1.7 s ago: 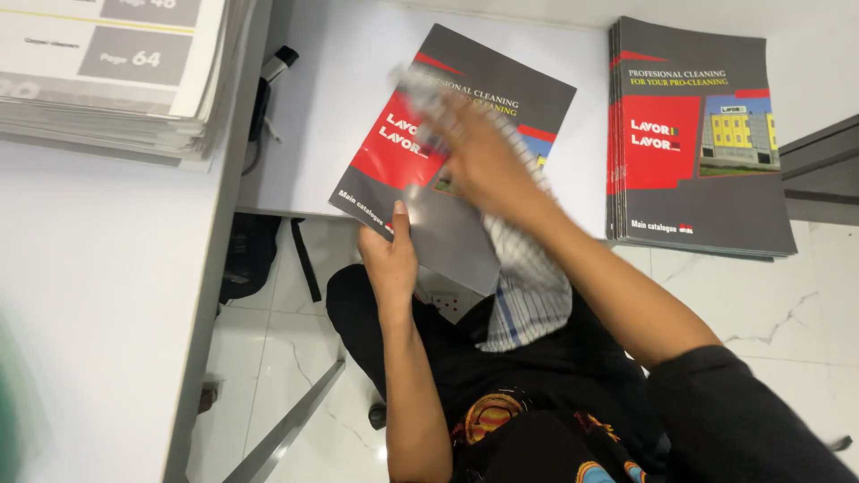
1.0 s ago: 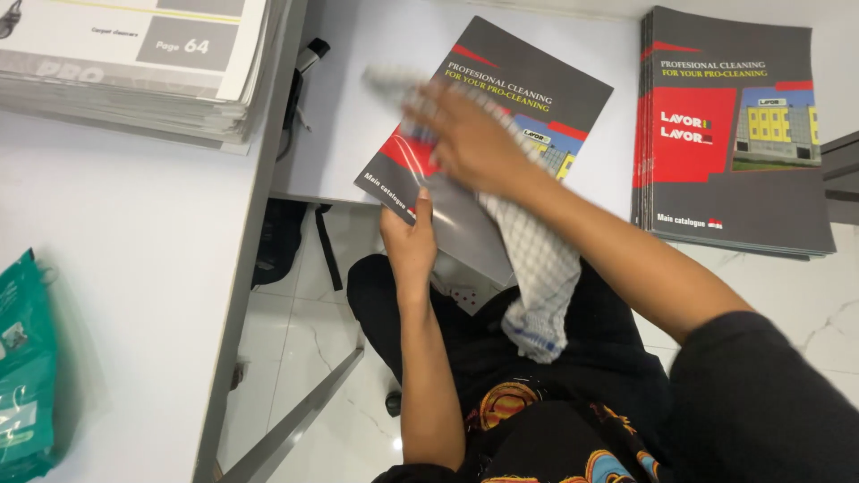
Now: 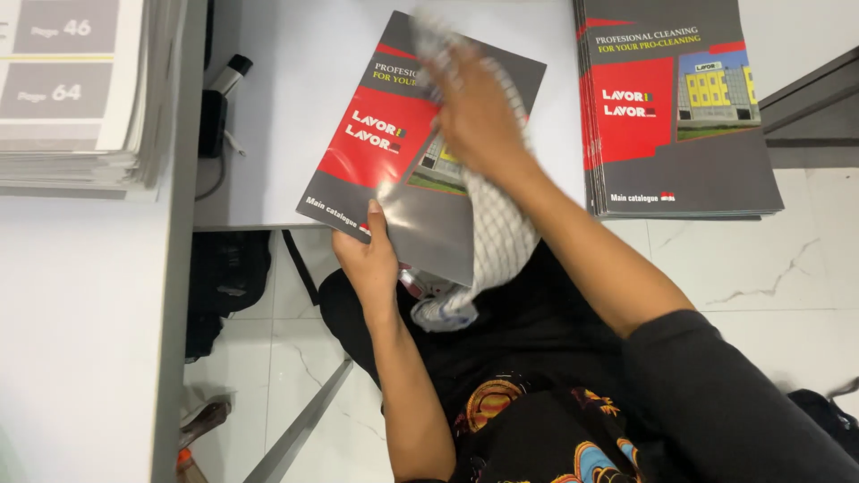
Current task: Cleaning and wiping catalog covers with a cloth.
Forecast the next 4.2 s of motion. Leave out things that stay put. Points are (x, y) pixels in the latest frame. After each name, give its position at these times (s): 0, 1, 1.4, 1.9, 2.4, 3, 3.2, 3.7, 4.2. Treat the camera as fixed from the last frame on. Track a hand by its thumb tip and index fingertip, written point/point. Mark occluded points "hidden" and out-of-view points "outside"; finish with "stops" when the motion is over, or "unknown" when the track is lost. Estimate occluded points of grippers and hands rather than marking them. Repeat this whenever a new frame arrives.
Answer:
white checkered cloth: (497, 215) (540, 302) (478, 260) (475, 238) (485, 195) (481, 243) (500, 272) (591, 316) (656, 310)
gray and red Lavor catalog: (423, 148) (394, 149) (394, 168) (385, 145) (403, 150) (427, 162) (441, 170) (494, 119) (679, 153)
left hand: (371, 203)/(367, 202) (383, 280)/(368, 227) (425, 267)/(435, 219) (449, 276)/(437, 223) (453, 273)/(450, 215) (430, 259)/(442, 207) (404, 261)/(427, 210) (411, 248)/(346, 232) (598, 230)/(566, 176)
right hand: (438, 122)/(423, 67) (569, 310)/(549, 276) (458, 190)/(416, 153) (365, 128)/(318, 106) (400, 110)/(359, 86) (435, 151)/(402, 123) (495, 241)/(462, 223) (588, 326)/(585, 249) (727, 244)/(734, 225)

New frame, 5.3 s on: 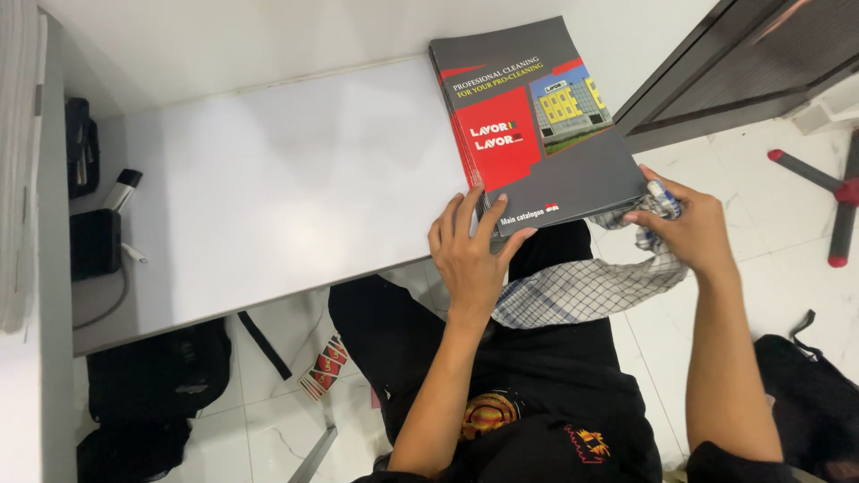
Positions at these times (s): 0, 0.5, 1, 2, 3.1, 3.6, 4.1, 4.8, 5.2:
white checkered cloth: (604, 284) (600, 289) (601, 289) (492, 359) hidden (82, 295) (349, 312) (369, 342) (320, 325)
gray and red Lavor catalog: hidden hidden hidden hidden hidden hidden (119, 228) (311, 256) (306, 249)
left hand: (532, 234)/(502, 202) (528, 231)/(496, 200) (525, 233)/(494, 198) (485, 308)/(434, 225) (202, 463)/(191, 430) (176, 482)/(173, 442) outside/(172, 448) (271, 340)/(264, 324) (260, 330)/(222, 326)
right hand: (636, 215)/(653, 170) (621, 206)/(634, 172) (624, 201)/(633, 173) (491, 298)/(484, 272) unknown

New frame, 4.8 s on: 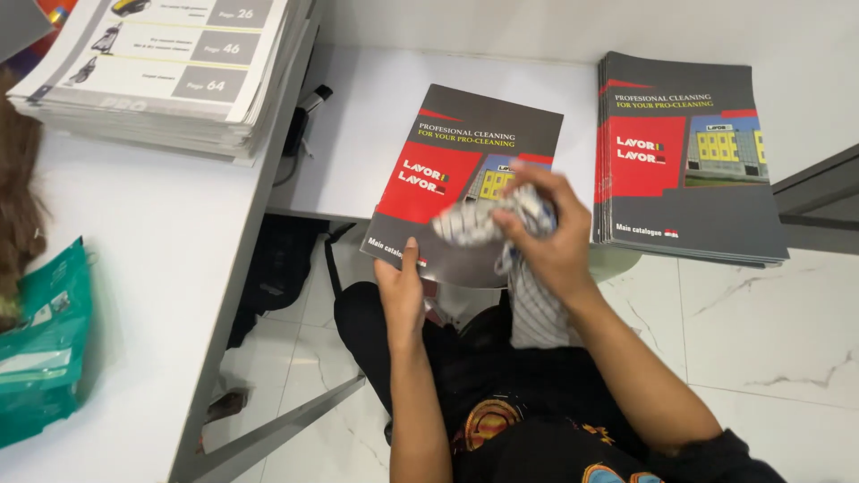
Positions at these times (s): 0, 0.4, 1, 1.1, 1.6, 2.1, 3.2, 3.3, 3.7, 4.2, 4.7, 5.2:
white checkered cloth: (517, 248) (455, 239) (481, 267) (501, 238) (501, 216) (517, 226) (485, 283) (483, 259) (503, 256) (398, 201) (500, 244) (491, 225)
gray and red Lavor catalog: (466, 185) (458, 182) (452, 178) (452, 179) (454, 176) (463, 176) (466, 173) (469, 168) (454, 173) stops
left hand: (412, 238)/(405, 226) (400, 230)/(369, 219) (405, 227)/(375, 211) (406, 227)/(380, 213) (409, 222)/(391, 212) (413, 219)/(372, 199) (411, 212)/(371, 186) (419, 214)/(370, 189) (417, 226)/(367, 203) (404, 220)/(369, 196) stops
right hand: (487, 217)/(499, 176) (445, 198)/(438, 175) (400, 192)/(392, 154) (424, 155)/(416, 122) (426, 118)/(417, 98) (453, 126)/(439, 115) (436, 198)/(416, 180) (434, 186)/(416, 165) (479, 153)/(475, 125) (445, 217)/(432, 181) (466, 160)/(458, 132) (441, 127)/(427, 103)

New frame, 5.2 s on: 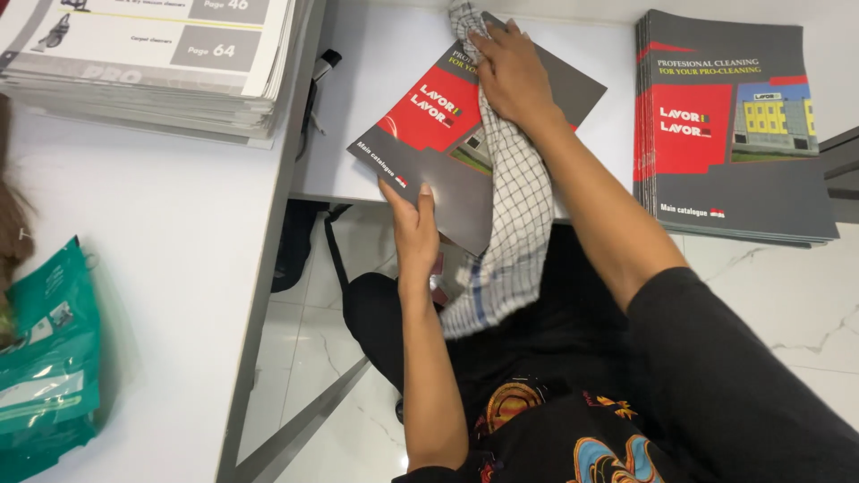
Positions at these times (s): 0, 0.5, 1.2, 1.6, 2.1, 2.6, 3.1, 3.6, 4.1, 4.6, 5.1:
white checkered cloth: (515, 195) (536, 181) (514, 279) (739, 264) (561, 246) (549, 242) (533, 236) (533, 262) (540, 219) (539, 222) (539, 251)
gray and red Lavor catalog: (476, 131) (482, 134) (506, 159) (445, 108) (497, 155) (490, 147) (496, 158) (487, 157) (491, 156) stops
left hand: (423, 189)/(382, 162) (425, 187)/(388, 158) (443, 208)/(411, 175) (446, 244)/(421, 205) (454, 250)/(487, 229) (484, 252)/(493, 233) (478, 251)/(492, 235) (474, 251)/(489, 228) (471, 247)/(485, 231) (474, 241)/(489, 226) (474, 242)/(490, 224)
right hand: (463, 84)/(449, 56) (523, 82)/(524, 53) (531, 276)/(516, 251) (780, 237)/(793, 196) (551, 196)/(539, 168) (484, 110)/(473, 80) (462, 89)/(453, 64) (440, 153)/(417, 133) (464, 117)/(453, 109) (474, 104)/(459, 78) (477, 129)/(450, 100)

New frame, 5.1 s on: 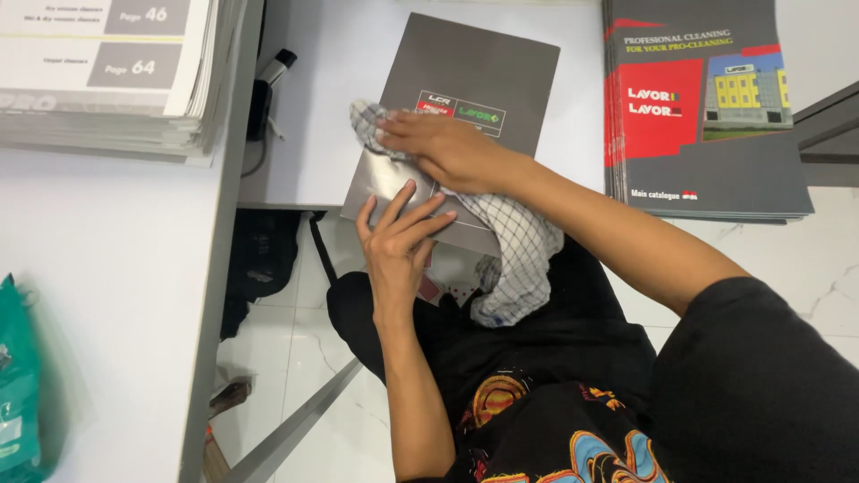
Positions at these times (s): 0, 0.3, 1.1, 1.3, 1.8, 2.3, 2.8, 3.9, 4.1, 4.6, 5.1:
white checkered cloth: (510, 235) (514, 208) (503, 209) (513, 225) (499, 232) (527, 207) (485, 239) (475, 235) (470, 237) (463, 267) (484, 315)
gray and red Lavor catalog: (452, 134) (457, 134) (452, 119) (449, 116) (450, 121) (449, 114) (448, 117) (452, 184) (452, 185) (453, 180) (449, 196)
left hand: (439, 230)/(452, 211) (441, 233)/(455, 209) (442, 227)/(451, 205) (444, 227)/(452, 203) (442, 226)/(451, 201) (445, 226)/(454, 200) (437, 222)/(447, 202) (373, 220)/(337, 184) (373, 217)/(336, 180) (376, 212)/(339, 175) (370, 231)/(326, 191)
right hand: (437, 112)/(407, 83) (481, 109)/(464, 71) (437, 99)/(418, 64) (422, 95)/(399, 65) (442, 119)/(422, 92) (498, 107)/(493, 69) (499, 215)/(482, 194) (415, 145)/(396, 114) (428, 142)/(415, 100) (448, 161)/(433, 126) (497, 279)/(480, 272)

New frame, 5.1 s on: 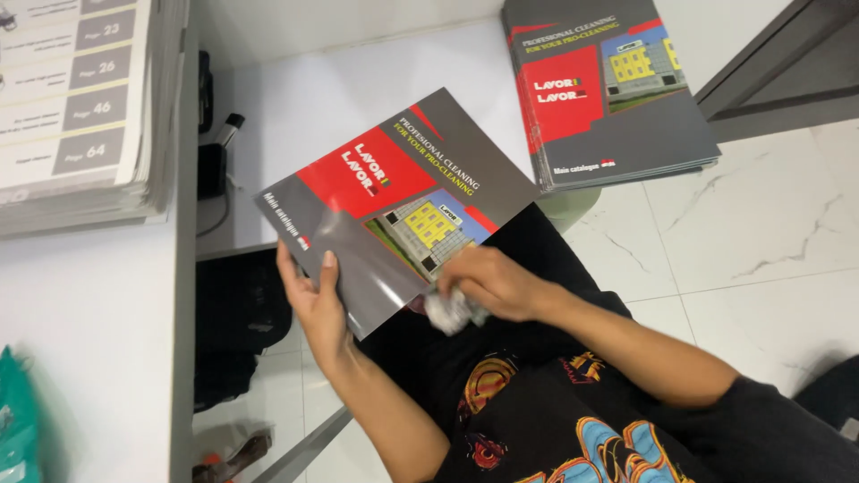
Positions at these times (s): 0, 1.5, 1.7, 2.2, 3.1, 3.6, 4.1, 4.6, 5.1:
white checkered cloth: (454, 309) (632, 240) (635, 242) (638, 257) (641, 258) (641, 260) (632, 258) (624, 259) (633, 254)
gray and red Lavor catalog: (399, 208) (582, 92) (579, 85) stops
left hand: (332, 254)/(287, 228) (557, 198)/(556, 163) (559, 196)/(556, 160) (565, 185)/(560, 153) (563, 174)/(559, 142) (562, 174)/(557, 142) (550, 179)/(554, 138) stops
right hand: (459, 273)/(441, 270) (645, 180)/(669, 128) (643, 188)/(665, 133) (646, 176)/(663, 128) (648, 162)/(664, 119) (647, 161)/(663, 118) (635, 176)/(657, 117) (640, 175)/(661, 122) (654, 177)/(668, 128)

